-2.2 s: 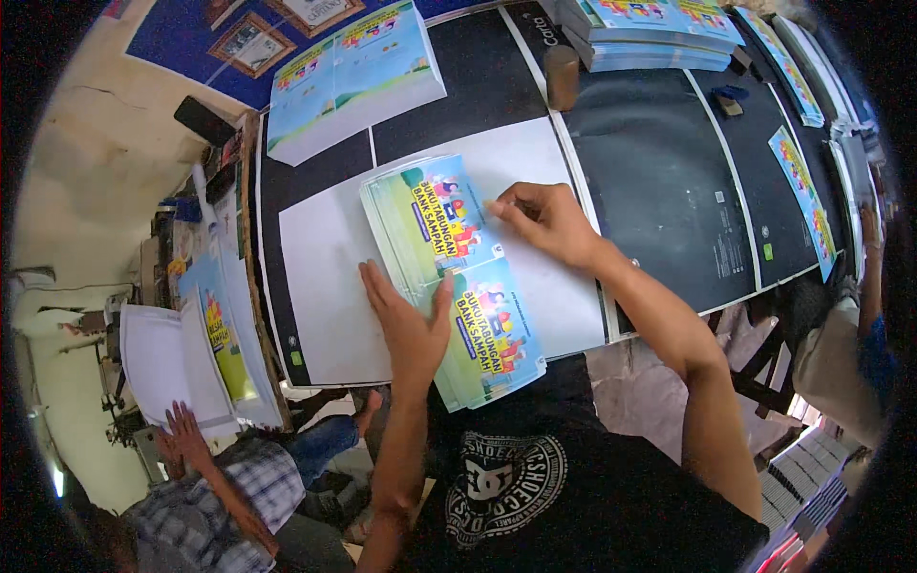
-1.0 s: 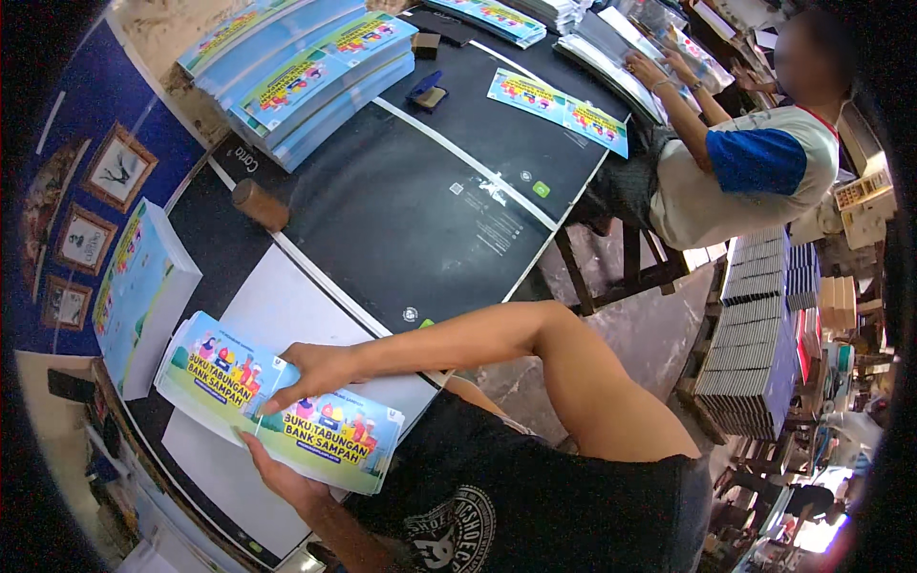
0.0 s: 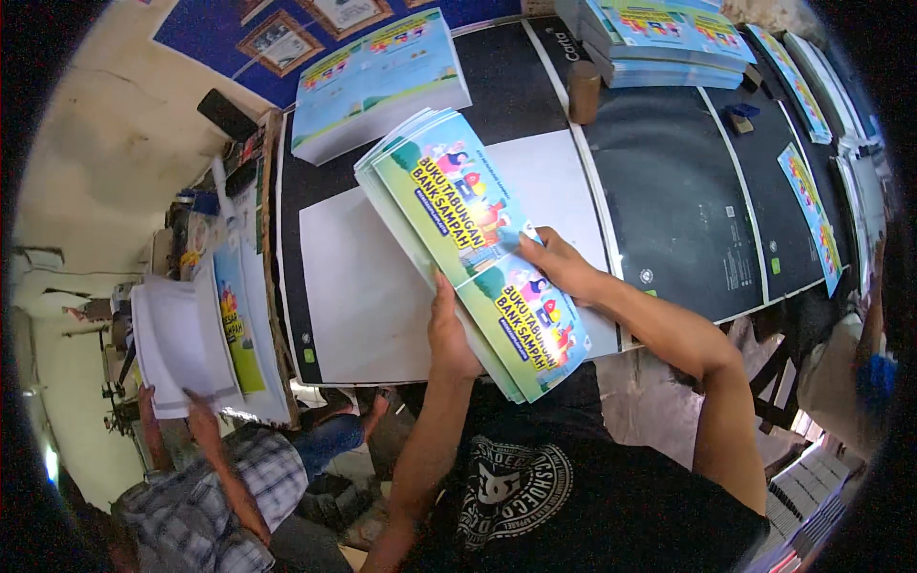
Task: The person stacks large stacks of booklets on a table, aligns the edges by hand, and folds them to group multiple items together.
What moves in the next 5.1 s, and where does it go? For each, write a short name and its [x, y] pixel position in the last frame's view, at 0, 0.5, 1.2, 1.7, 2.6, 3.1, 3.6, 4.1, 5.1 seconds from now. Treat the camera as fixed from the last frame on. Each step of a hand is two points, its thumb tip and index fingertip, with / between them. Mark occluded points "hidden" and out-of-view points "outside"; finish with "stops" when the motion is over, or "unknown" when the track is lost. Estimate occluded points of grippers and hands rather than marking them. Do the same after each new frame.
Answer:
stack of colorful folded booklets: [480, 262] [479, 272] [442, 273] [468, 274] [475, 275] [477, 269] [477, 259] [438, 275] [467, 265]
left hand: [435, 273]/[476, 249] [443, 277]/[457, 268] [388, 282]/[406, 273] [429, 270]/[454, 262] [423, 265]/[457, 260] [424, 264]/[453, 259] [422, 261]/[453, 255] [365, 288]/[381, 283] [412, 257]/[443, 245]
right hand: [510, 232]/[505, 251] [498, 258]/[506, 257] [501, 245]/[493, 269] [490, 262]/[499, 281] [499, 267]/[502, 280] [513, 248]/[514, 273] [507, 255]/[522, 254] [499, 254]/[496, 252] [504, 256]/[511, 271]

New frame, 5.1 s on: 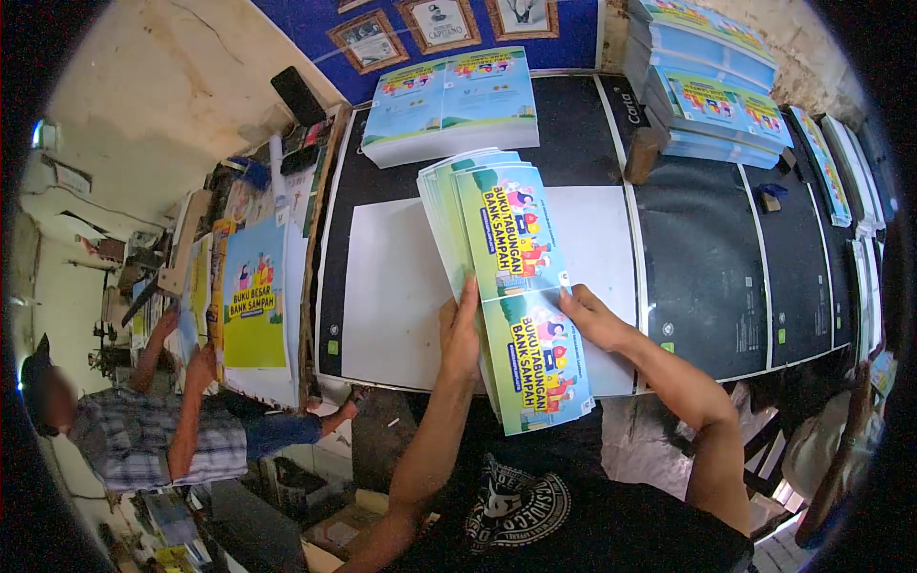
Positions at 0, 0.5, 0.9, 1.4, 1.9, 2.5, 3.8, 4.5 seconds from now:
stack of colorful folded booklets: [513, 295] [509, 303] [405, 307] [496, 307] [453, 298] [432, 281] [450, 266] [439, 261]
left hand: [468, 277]/[494, 273] [470, 290]/[478, 286] [360, 304]/[378, 296] [458, 297]/[467, 298] [393, 292]/[411, 292] [376, 278]/[399, 283] [426, 288]/[419, 271] [415, 281]/[408, 266]
right hand: [549, 293]/[547, 308] [531, 308]/[534, 308] [545, 290]/[541, 258] [535, 307]/[526, 300] [539, 300]/[527, 282] [532, 301]/[523, 277] [474, 277]/[470, 273] [481, 282]/[469, 276]

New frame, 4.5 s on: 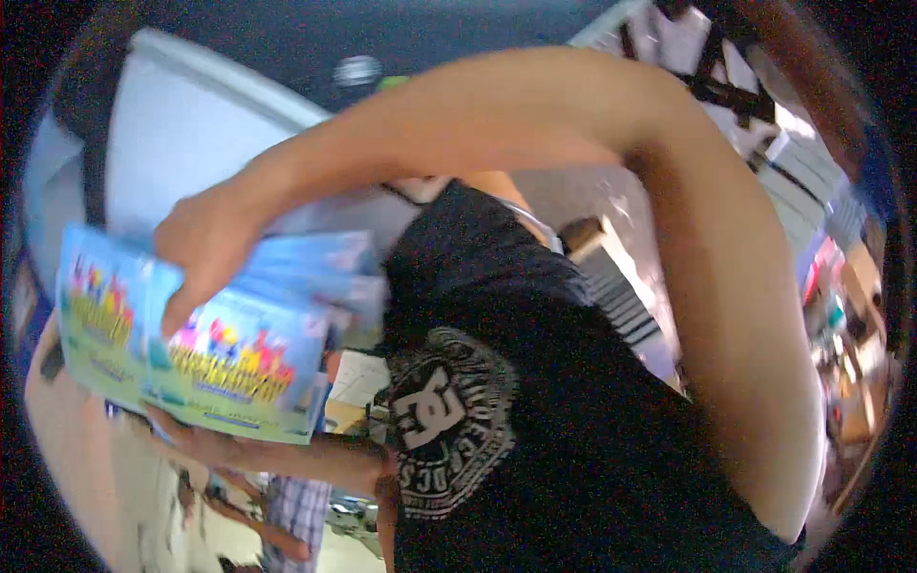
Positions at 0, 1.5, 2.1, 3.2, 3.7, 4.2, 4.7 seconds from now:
stack of colorful folded booklets: [165, 341] [204, 259] [200, 323] [196, 281] [224, 252] stops
left hand: [182, 369]/[176, 344] [176, 307]/[200, 254] [183, 379]/[189, 347] [179, 353]/[201, 320] [197, 296]/[210, 262] [196, 302]/[218, 264] [202, 289]/[217, 240]
right hand: [175, 347]/[192, 293] [196, 262]/[216, 225] [211, 234]/[200, 201] [210, 216]/[218, 208] [211, 243]/[201, 209] [220, 241]/[210, 210] [210, 240]/[206, 219]

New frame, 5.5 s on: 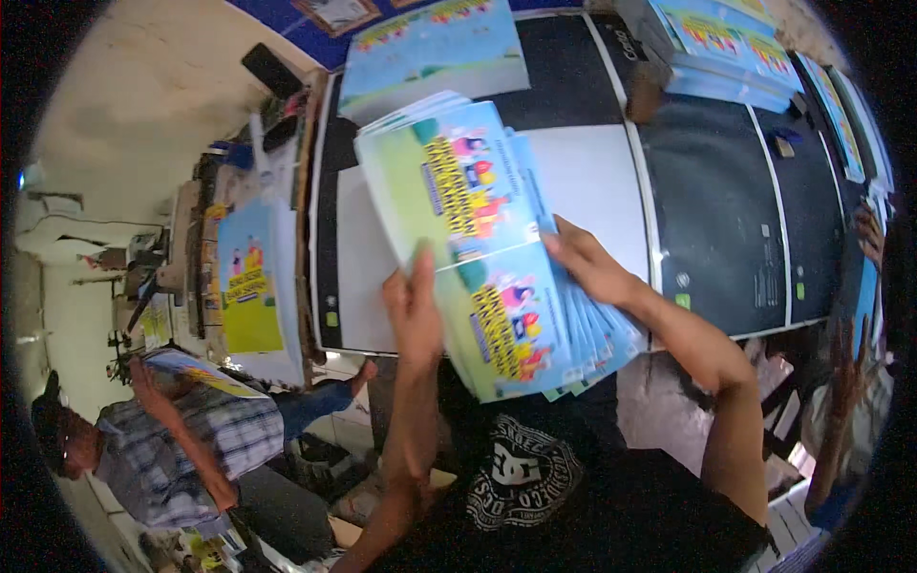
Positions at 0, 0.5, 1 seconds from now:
stack of colorful folded booklets: [484, 255] [352, 266] [510, 258]
left hand: [424, 250]/[441, 254] [297, 272]/[334, 254] [458, 245]/[489, 252]
right hand: [543, 253]/[530, 223] [540, 263]/[536, 204] [537, 258]/[526, 237]

